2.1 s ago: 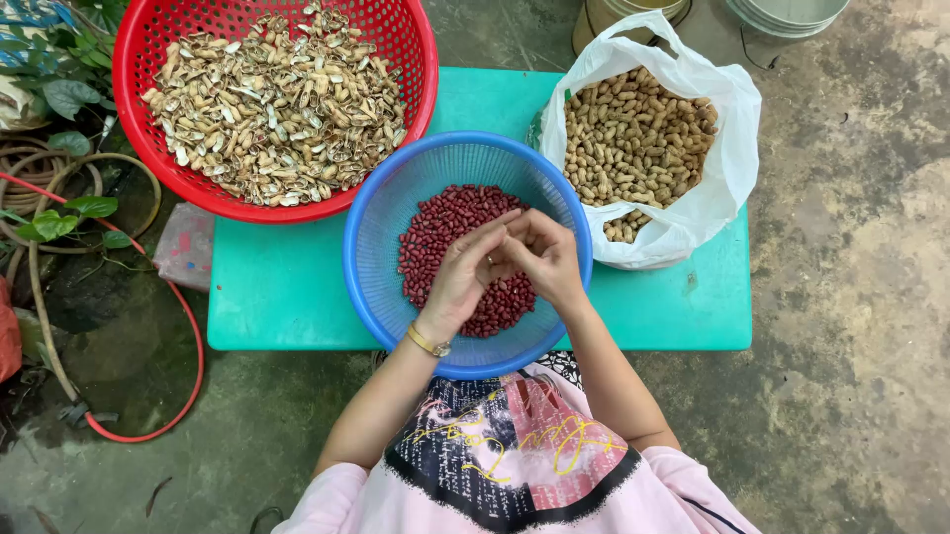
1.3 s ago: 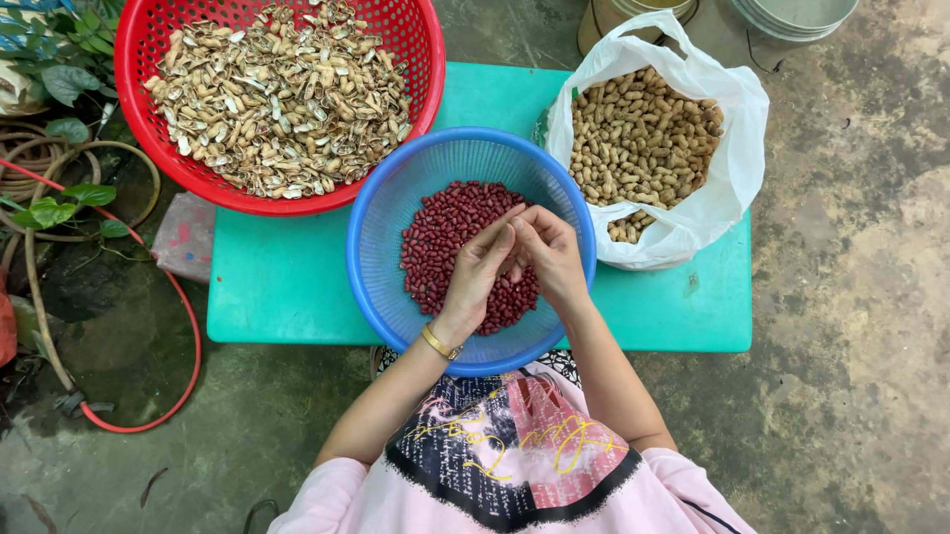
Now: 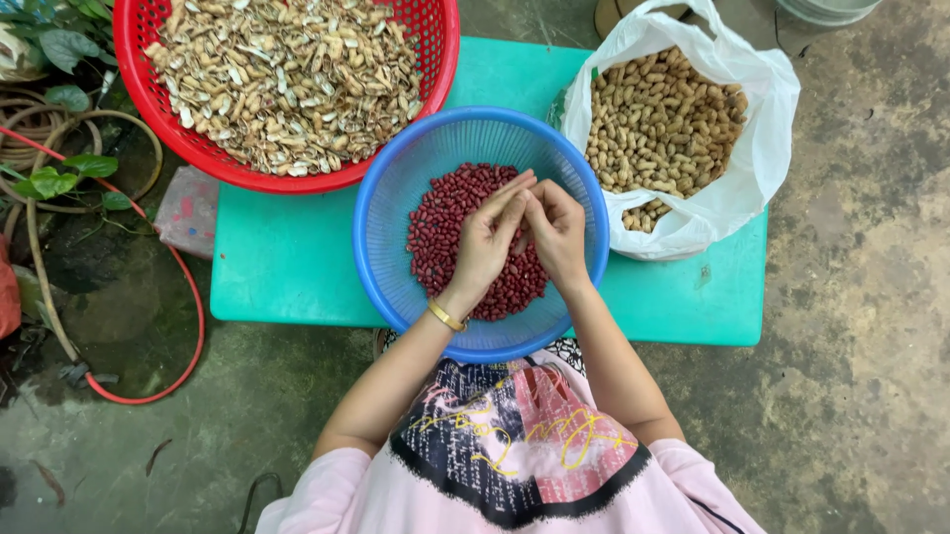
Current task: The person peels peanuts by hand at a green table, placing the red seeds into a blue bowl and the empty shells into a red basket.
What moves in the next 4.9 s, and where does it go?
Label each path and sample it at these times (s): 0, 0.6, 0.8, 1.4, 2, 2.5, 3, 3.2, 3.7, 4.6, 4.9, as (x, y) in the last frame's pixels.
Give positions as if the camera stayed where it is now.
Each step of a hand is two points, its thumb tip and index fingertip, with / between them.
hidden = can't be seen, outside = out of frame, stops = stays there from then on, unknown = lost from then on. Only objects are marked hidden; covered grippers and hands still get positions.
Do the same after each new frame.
peanut pod: (525, 193) (515, 200) (516, 194) (492, 206) (495, 216) (497, 206) (507, 196) (512, 179) hidden hidden hidden
left hand: (521, 197)/(532, 176) (501, 192)/(524, 180) (512, 209)/(515, 183) (488, 204)/(490, 185) (493, 214)/(494, 197) (496, 208)/(497, 191) (492, 199)/(501, 185) (479, 195)/(476, 162) (462, 220)/(465, 205) (498, 226)/(503, 213) (500, 229)/(505, 216)
right hand: (526, 193)/(520, 207) (530, 189)/(517, 201) (529, 191)/(519, 202) (529, 204)/(515, 194) (505, 215)/(499, 212) (507, 208)/(501, 204) (523, 200)/(515, 193) (537, 175)/(525, 177) (421, 24)/(411, 14) (631, 173)/(636, 167) (611, 179)/(614, 170)

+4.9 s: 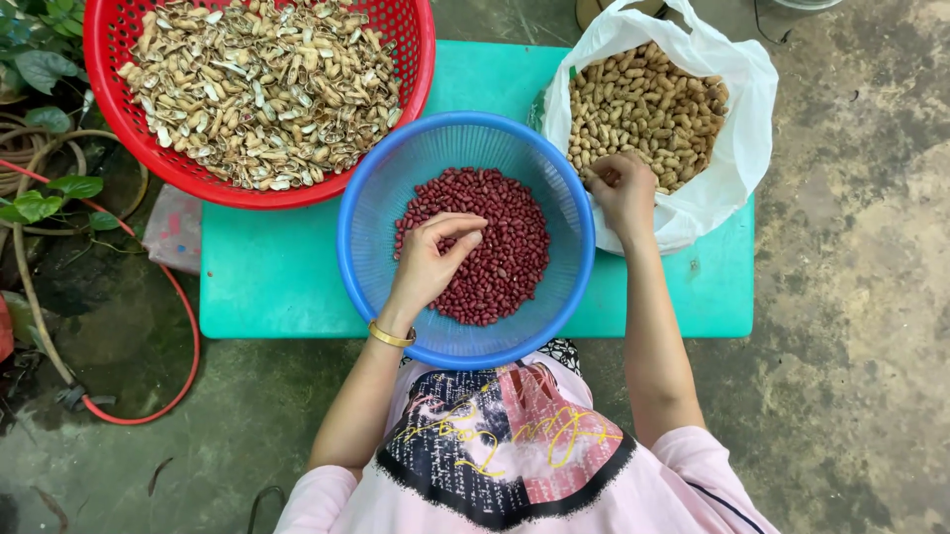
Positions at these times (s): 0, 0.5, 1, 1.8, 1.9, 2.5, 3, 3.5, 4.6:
peanut pod: (586, 174) (508, 215) (498, 220) (505, 224) (503, 222) (493, 212) hidden hidden hidden
peanut pod: hidden hidden hidden hidden hidden hidden hidden (588, 141) (495, 206)
left hand: (479, 237)/(483, 223) (506, 223)/(509, 205) (497, 224)/(499, 215) (494, 232)/(499, 215) (490, 234)/(497, 222) (484, 219)/(491, 210) (326, 78)/(268, 33) (479, 187)/(483, 167) (497, 209)/(497, 196)
right hand: (591, 178)/(593, 169) (506, 223)/(516, 214) (513, 231)/(512, 223) (517, 225)/(514, 218) (517, 227)/(515, 217) (546, 207)/(541, 198) (618, 151)/(616, 144) (589, 142)/(596, 137) (508, 221)/(504, 207)

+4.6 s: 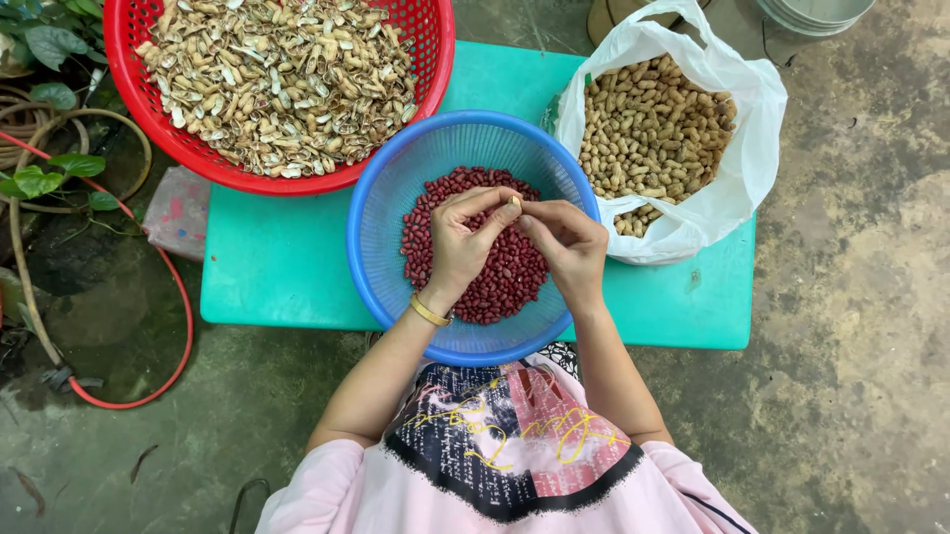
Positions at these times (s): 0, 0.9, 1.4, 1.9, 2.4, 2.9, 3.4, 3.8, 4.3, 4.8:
peanut pod: (515, 203) (526, 224) (533, 223) (506, 208) (483, 214) (483, 211) hidden hidden hidden hidden
left hand: (517, 205)/(518, 194) (515, 227)/(517, 216) (519, 228)/(527, 224) (506, 213)/(509, 205) (478, 210)/(485, 197) (477, 207)/(481, 196) (344, 121)/(301, 94) (361, 25)/outside (504, 175)/(511, 151) (532, 227)/(538, 208)
right hand: (527, 219)/(524, 204) (538, 225)/(533, 213) (550, 224)/(543, 218) (541, 217)/(533, 205) (511, 235)/(512, 224) (503, 228)/(504, 214) (560, 216)/(559, 211) (594, 211)/(591, 205) (619, 175)/(625, 164) (597, 181)/(603, 159)

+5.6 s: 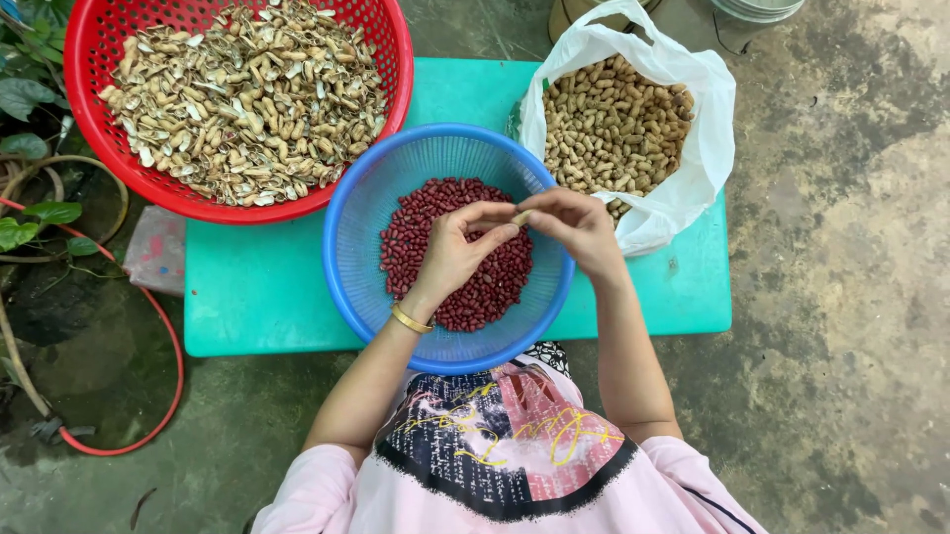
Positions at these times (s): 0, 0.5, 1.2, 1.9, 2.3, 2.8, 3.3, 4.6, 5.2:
peanut pod: (521, 218) (493, 226) (488, 222) (448, 165) hidden hidden hidden hidden hidden
peanut pod: hidden hidden hidden hidden hidden (552, 163) (508, 208) (507, 219) hidden
left hand: (512, 228)/(514, 211) (493, 239)/(489, 230) (476, 227)/(482, 214) (441, 174)/(442, 165) (397, 142)/(378, 110) (504, 199)/(509, 180) (509, 212)/(511, 200) (481, 223)/(496, 224) (388, 144)/(339, 95)
right hand: (535, 219)/(529, 207) (500, 225)/(496, 223) (501, 224)/(491, 208) (545, 193)/(537, 182) (582, 139)/(586, 128) (560, 178)/(565, 163) (512, 225)/(520, 219) (519, 226)/(514, 214) (599, 169)/(591, 159)

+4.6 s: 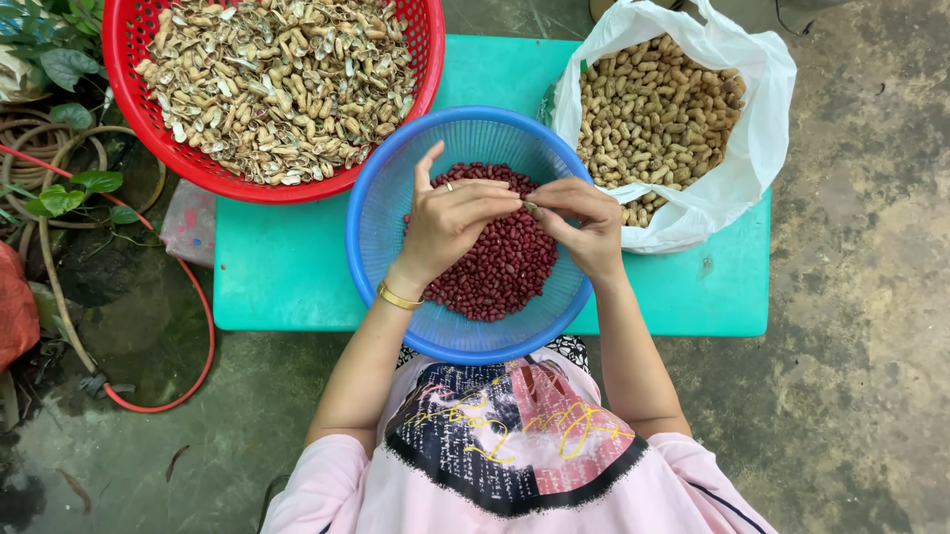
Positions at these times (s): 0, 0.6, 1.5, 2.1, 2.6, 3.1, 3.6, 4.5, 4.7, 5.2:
peanut pod: hidden hidden (584, 146) (519, 190) (526, 205) (526, 210) (531, 206) hidden hidden hidden
left hand: (499, 208)/(515, 209) (405, 122)/(355, 70) (512, 203)/(515, 176) (518, 196)/(519, 184) (522, 211)/(522, 200) (517, 210)/(521, 201) (520, 210)/(525, 197) (365, 95)/(316, 58) (405, 118)/(369, 78) (501, 173)/(495, 170)
right hand: (539, 212)/(534, 199) (627, 152)/(620, 141) (584, 156)/(592, 132) (521, 210)/(532, 192) (537, 210)/(533, 199) (537, 206)/(535, 199) (540, 204)/(539, 198) (629, 129)/(622, 123) (620, 118)/(614, 112) (631, 119)/(623, 116)

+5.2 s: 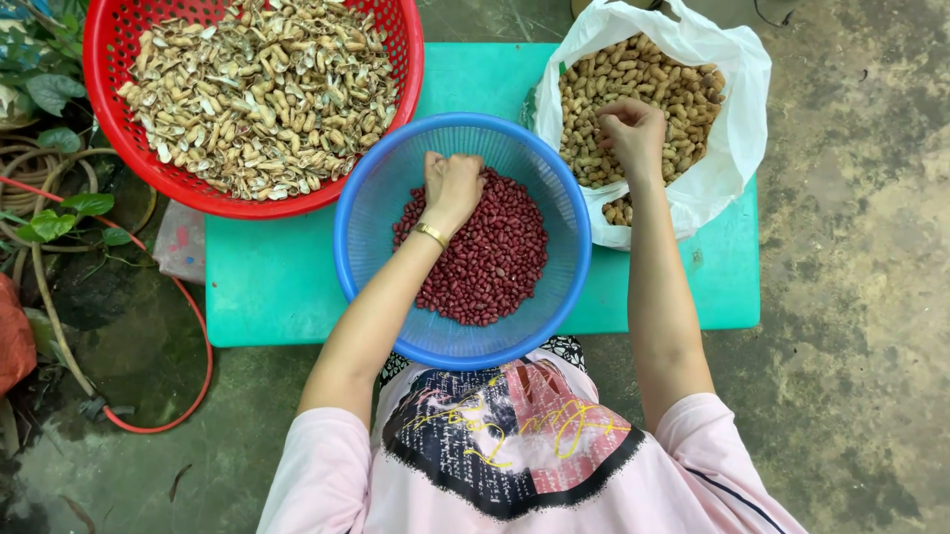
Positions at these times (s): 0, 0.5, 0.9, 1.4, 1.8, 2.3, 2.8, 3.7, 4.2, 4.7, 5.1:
peanut pod: hidden hidden (577, 110) (510, 193) (509, 198) (503, 204) (500, 197) (500, 187) (435, 147) hidden hidden
left hand: (483, 180)/(477, 177) (405, 108)/(369, 59) (477, 171)/(473, 142) (508, 201)/(511, 183) (499, 208)/(506, 175) (497, 212)/(508, 182) (495, 207)/(506, 189) (494, 193)/(493, 158) (423, 145)/(423, 126) (417, 149)/(411, 126) (542, 170)/(539, 142)
right hand: (608, 118)/(600, 116) (588, 100)/(594, 80) (578, 119)/(580, 102) (517, 204)/(514, 189) (511, 202)/(499, 196) (504, 211)/(492, 203) (501, 204)/(493, 198) (505, 191)/(494, 174) (576, 142)/(568, 131) (565, 96)/(572, 90) (568, 141)/(575, 140)

